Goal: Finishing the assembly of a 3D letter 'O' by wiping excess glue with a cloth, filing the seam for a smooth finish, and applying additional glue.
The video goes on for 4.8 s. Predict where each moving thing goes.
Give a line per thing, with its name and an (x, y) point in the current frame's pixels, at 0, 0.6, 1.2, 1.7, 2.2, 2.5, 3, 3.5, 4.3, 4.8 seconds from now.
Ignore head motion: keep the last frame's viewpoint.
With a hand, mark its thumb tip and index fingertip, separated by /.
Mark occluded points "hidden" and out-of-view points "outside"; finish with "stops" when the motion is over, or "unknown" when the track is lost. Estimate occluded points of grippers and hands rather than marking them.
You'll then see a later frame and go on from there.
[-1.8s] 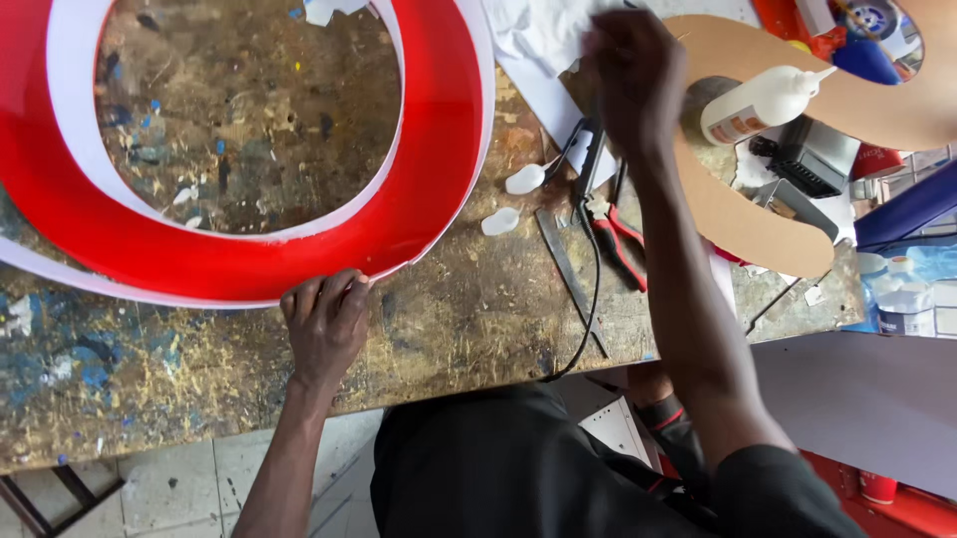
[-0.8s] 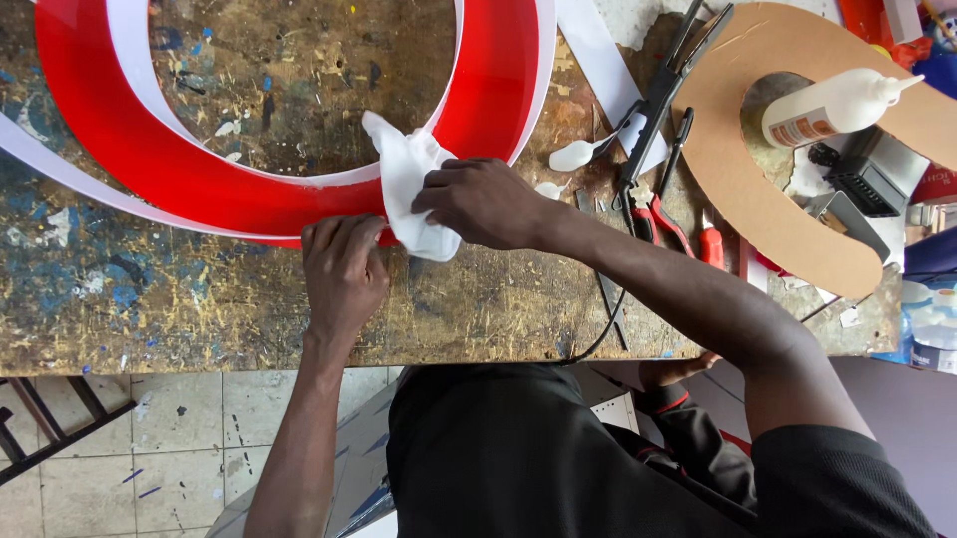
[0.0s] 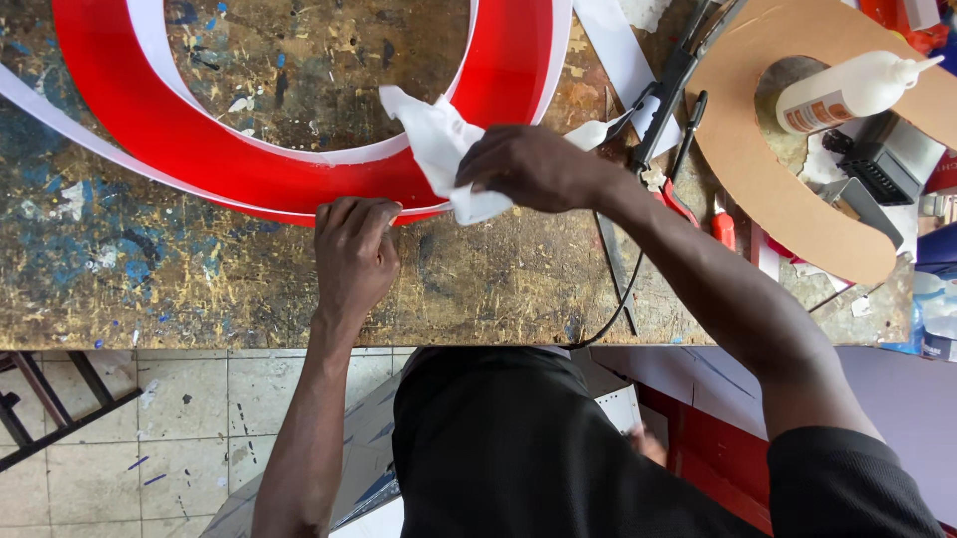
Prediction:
white cloth: (444, 152) (433, 149) (422, 152) (422, 150) (420, 146) (417, 148) (414, 150) (414, 157) stops
left hand: (382, 218)/(402, 210) (385, 215)/(407, 204) (391, 220)/(407, 204) (390, 214)/(396, 207) (398, 218)/(398, 210) (398, 217)/(399, 210) (399, 218)/(398, 210) (409, 222)/(409, 220) stops
right hand: (475, 181)/(458, 182) (455, 196)/(457, 198) (451, 202)/(445, 206) (458, 202)/(447, 200) (456, 204)/(443, 200) (456, 204)/(441, 198) (454, 203)/(439, 194) (455, 204)/(438, 198) (451, 199)/(435, 191) (455, 199)/(442, 190)

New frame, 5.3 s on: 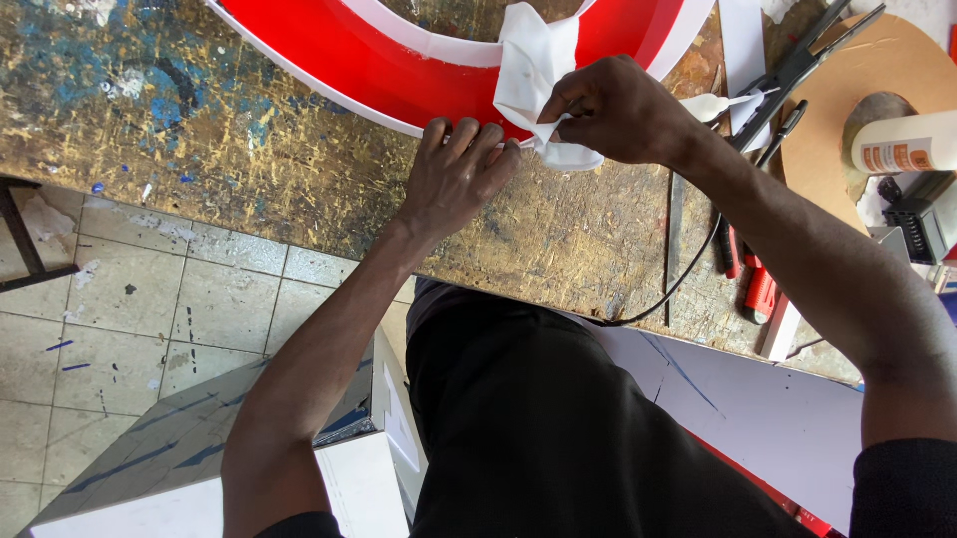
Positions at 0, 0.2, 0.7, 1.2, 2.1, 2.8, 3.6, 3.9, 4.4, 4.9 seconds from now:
white cloth: (535, 78) (536, 78) (537, 79) (538, 82) (583, 76) (654, 297) (479, 276) (474, 269) stops
left hand: (497, 137)/(505, 142) (501, 138)/(507, 143) (509, 143)/(506, 146) (497, 141)/(507, 145) (498, 144)/(503, 158) (485, 159)/(500, 161) (489, 177)/(499, 153) (467, 157)/(487, 157) (490, 159)/(502, 161) (488, 158)/(502, 160)
right hand: (552, 133)/(543, 123) (551, 137)/(542, 123) (558, 138)/(544, 125) (555, 140)/(544, 128) (613, 89)/(605, 83) (664, 255)/(640, 238) (475, 229)/(508, 156) (469, 232)/(498, 159) (472, 232)/(505, 158) (477, 228)/(508, 156)

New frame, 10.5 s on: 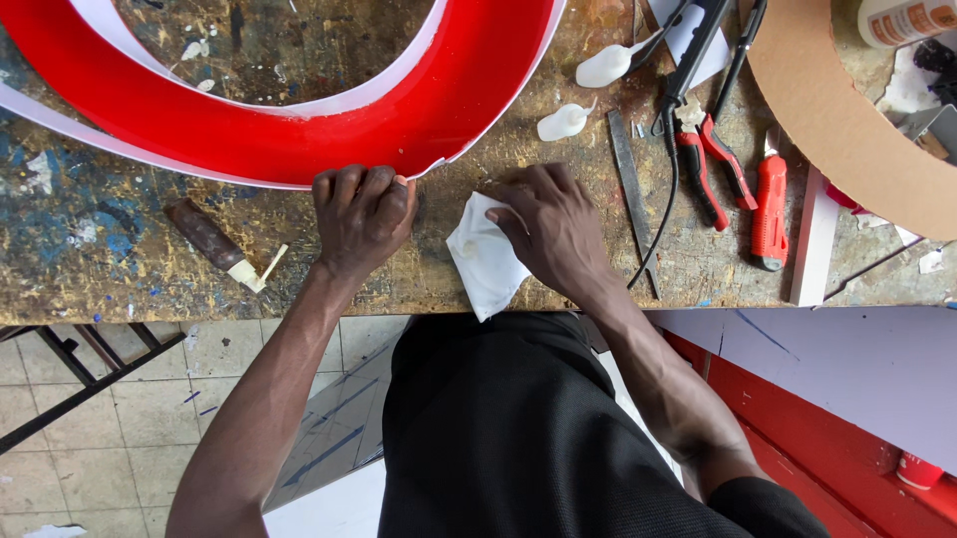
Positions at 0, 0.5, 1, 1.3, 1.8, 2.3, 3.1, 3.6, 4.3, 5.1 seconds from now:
small brown bottle with cream nozzle: (212, 242) (201, 236) (192, 226) (531, 176) (540, 222) (559, 224) (555, 208) (553, 197) (494, 231) (500, 144)
left hand: (406, 182)/(404, 186) (417, 180)/(404, 199) (349, 207)/(339, 212) (419, 178)/(407, 189) (414, 174)/(408, 188) (413, 175)/(408, 188) (416, 179)/(409, 185) (412, 177)/(412, 185) (406, 183)/(408, 191) (403, 181)/(409, 190)
right hand: (488, 214)/(490, 196) (226, 260)/(235, 271) (214, 279)/(177, 223) (495, 202)/(499, 146) (547, 230)/(533, 204) (455, 225)/(451, 178) (498, 220)/(490, 191) (524, 214)/(542, 181) (483, 245)/(476, 211) (489, 111)/(488, 174)

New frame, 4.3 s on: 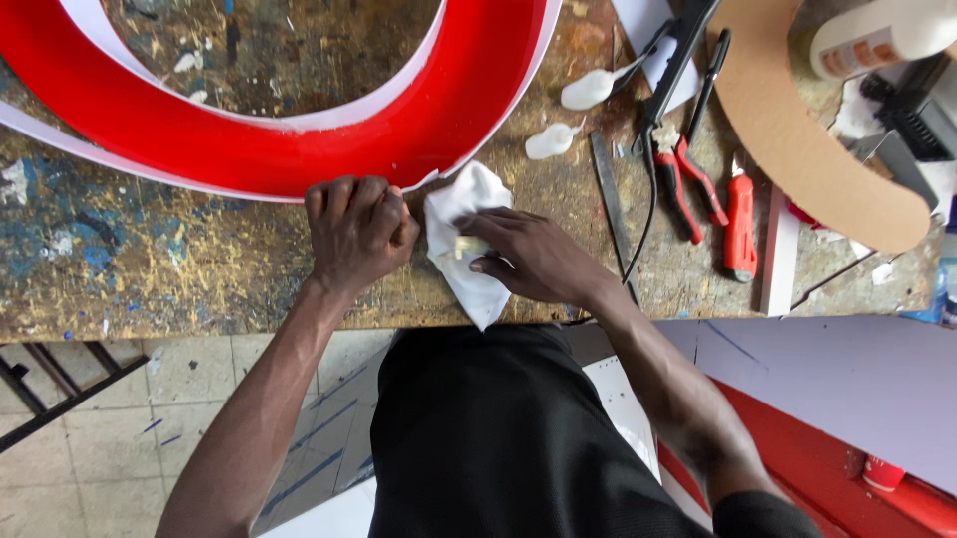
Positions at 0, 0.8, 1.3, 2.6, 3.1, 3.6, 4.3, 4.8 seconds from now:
small brown bottle with cream nozzle: (481, 247) (488, 164) (480, 151) (414, 122) (513, 203) (558, 232) (563, 247) (563, 247)
right hand: (472, 260)/(464, 227) (478, 132)/(475, 192) (462, 119)/(489, 187) (387, 113)/(458, 131) (475, 204)/(516, 208) (539, 219)/(538, 219) (443, 263)/(432, 219) (473, 147)/(469, 159)

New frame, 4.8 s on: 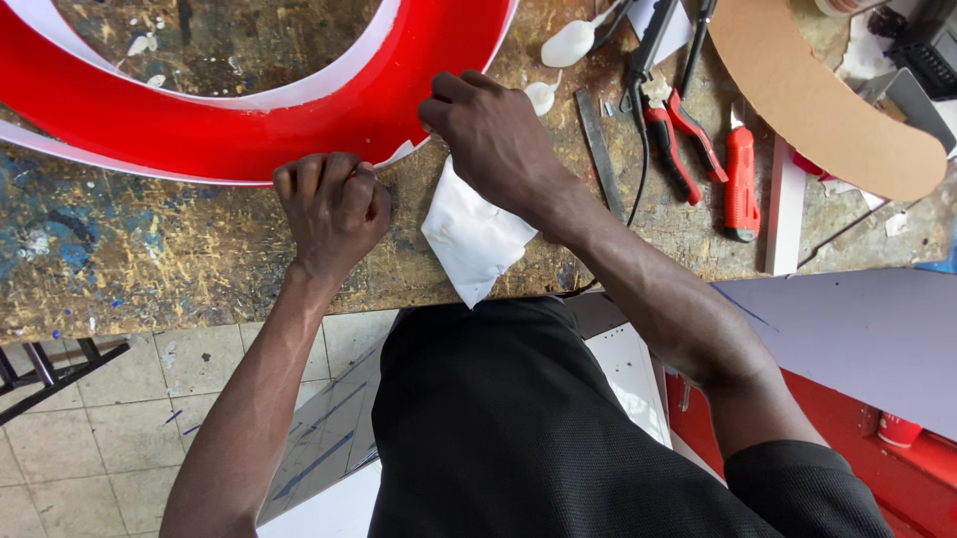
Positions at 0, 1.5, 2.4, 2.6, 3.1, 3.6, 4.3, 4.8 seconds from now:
left hand: (352, 173)/(362, 185) (359, 173)/(364, 176) (364, 170)/(370, 179) (364, 168)/(373, 181) (366, 168)/(372, 180) (365, 168)/(371, 178) (381, 160)/(370, 178) (385, 160)/(371, 178)
right hand: (446, 113)/(444, 127) (425, 140)/(406, 141) (426, 143)/(377, 113) (429, 142)/(376, 103) (422, 170)/(411, 160) (399, 152)/(370, 126) (408, 148)/(359, 120) (410, 157)/(356, 107)

